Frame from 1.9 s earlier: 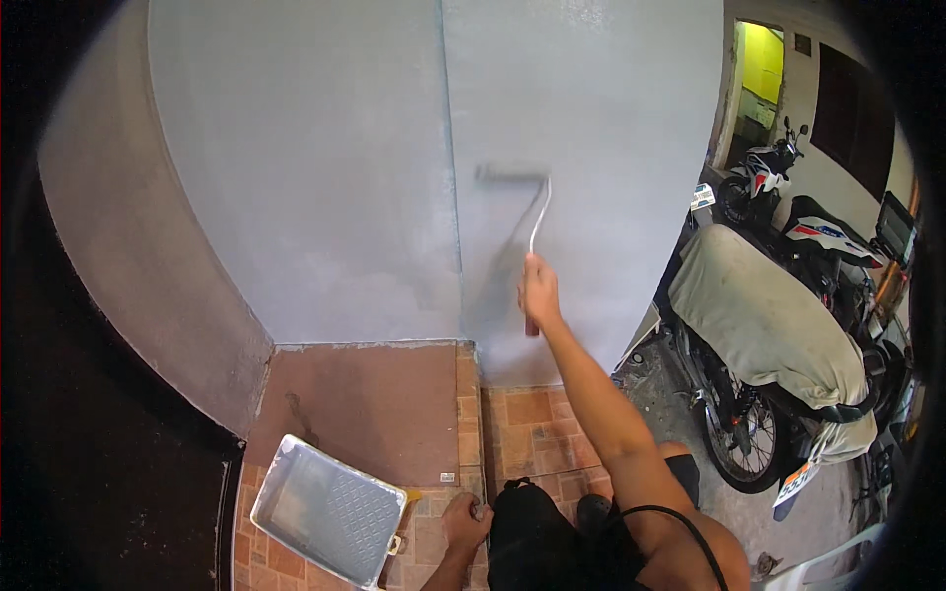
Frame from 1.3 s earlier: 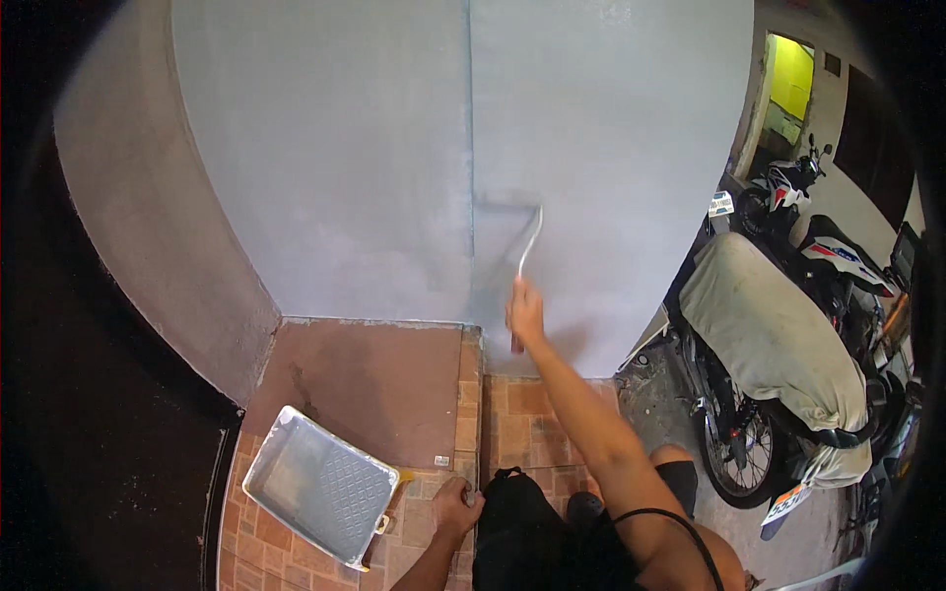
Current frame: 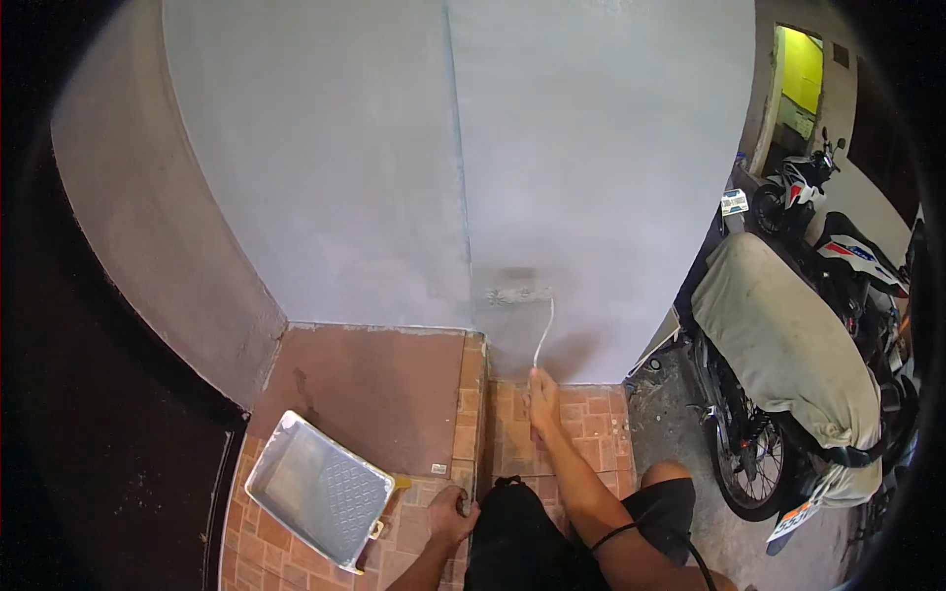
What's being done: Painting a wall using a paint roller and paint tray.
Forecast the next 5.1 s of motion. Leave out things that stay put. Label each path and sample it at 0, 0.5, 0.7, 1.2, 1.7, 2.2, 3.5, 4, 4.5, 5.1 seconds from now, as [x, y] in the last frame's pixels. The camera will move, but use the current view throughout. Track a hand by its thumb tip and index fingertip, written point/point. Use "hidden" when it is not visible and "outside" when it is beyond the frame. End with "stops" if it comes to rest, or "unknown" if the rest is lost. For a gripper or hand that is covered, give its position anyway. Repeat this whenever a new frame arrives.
small paint roller: [548, 322] [552, 274] [561, 229] [529, 208] [547, 314] [560, 335] [741, 427] [767, 449] [790, 460] [759, 392]
left hand: [475, 504]/[463, 500] [481, 504]/[465, 498] [486, 504]/[469, 499] [488, 502]/[471, 500] [488, 505]/[474, 495] [484, 502]/[468, 495] outside outside [321, 519]/[347, 525] outside
right hand: [535, 369]/[531, 388] [530, 330]/[521, 349] [538, 285]/[532, 307] [512, 255]/[508, 277] [527, 358]/[525, 375] [540, 387]/[548, 392] [735, 473]/[745, 469] [741, 532]/[745, 528] [762, 524]/[765, 532] [756, 454]/[740, 487]

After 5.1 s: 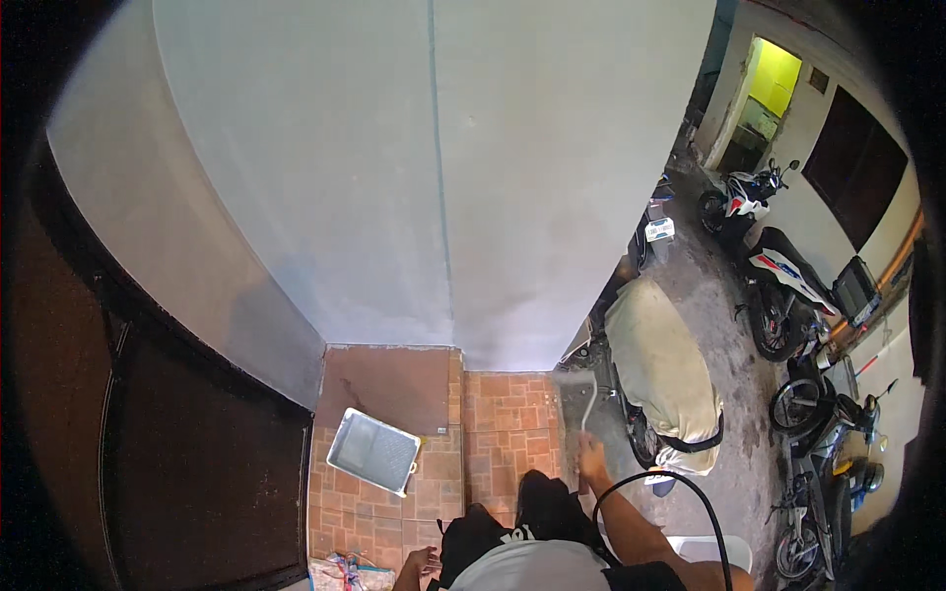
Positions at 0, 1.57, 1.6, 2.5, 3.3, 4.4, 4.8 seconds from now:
small paint roller: [588, 406] [461, 341] [457, 349] [408, 436] [367, 435] stops
left hand: [433, 545]/[439, 553] [385, 484]/[400, 490] [379, 475]/[394, 482] [425, 464]/[431, 475] [405, 452]/[412, 460] stops
right hand: [583, 432]/[577, 444] [470, 377]/[478, 375] [473, 382]/[481, 380] [422, 447]/[423, 446] [378, 431]/[378, 436] [383, 428]/[391, 430] [381, 429]/[389, 432]

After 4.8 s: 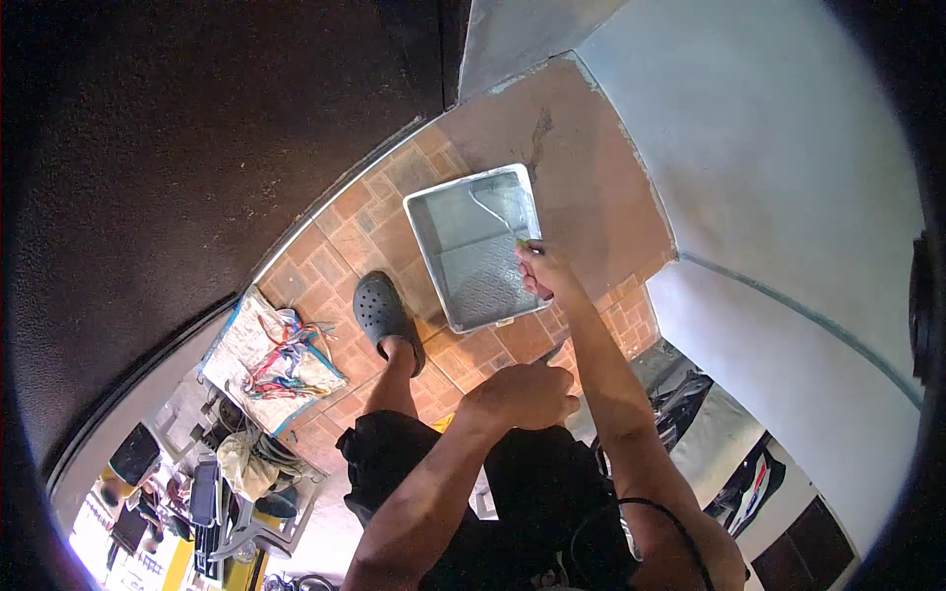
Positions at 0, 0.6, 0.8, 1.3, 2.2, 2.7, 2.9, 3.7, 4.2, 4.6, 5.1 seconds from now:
small paint roller: [494, 216] [497, 226] [501, 234] [632, 298] hidden hidden hidden hidden hidden hidden hidden
left hand: [570, 404]/[553, 398] [570, 405]/[549, 398] [565, 409]/[546, 403] [551, 398]/[542, 402] [468, 507]/[503, 482] [464, 493]/[497, 464] [463, 494]/[494, 465] [460, 498]/[491, 467] [462, 497]/[487, 468] [472, 509]/[499, 481] [468, 511]/[497, 473]
right hand: [518, 244]/[523, 260] [510, 256]/[511, 272] [516, 262]/[517, 277] [654, 385]/[638, 376] [871, 475]/[880, 469] [864, 454]/[872, 445] [870, 456]/[879, 449] [871, 459]/[879, 450] [873, 467]/[881, 457] [872, 465]/[879, 453] [872, 459]/[878, 448]

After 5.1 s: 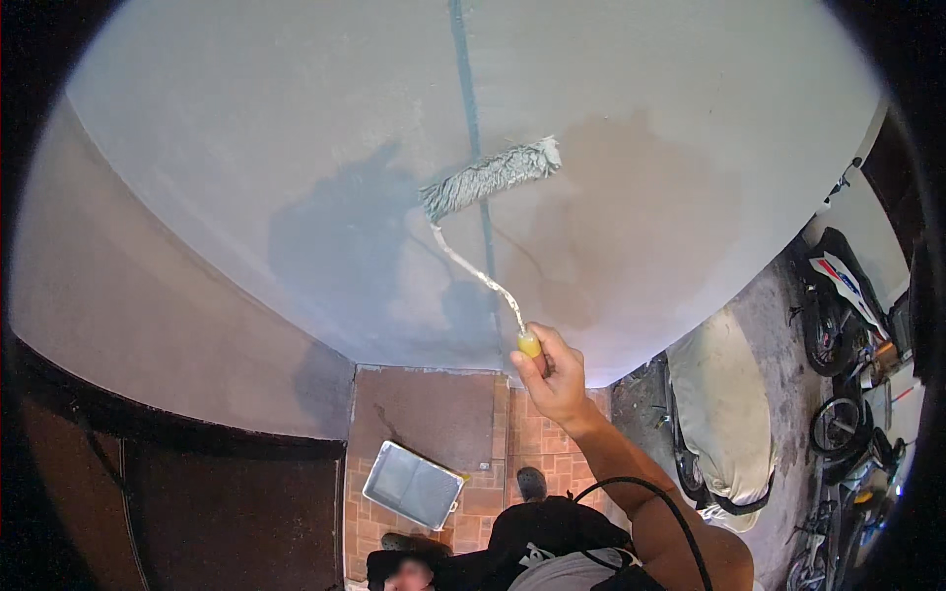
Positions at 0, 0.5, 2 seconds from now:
small paint roller: [469, 267] [520, 277] [642, 259]
right hand: [512, 355]/[523, 330] [549, 390]/[536, 363] [585, 344]/[564, 365]

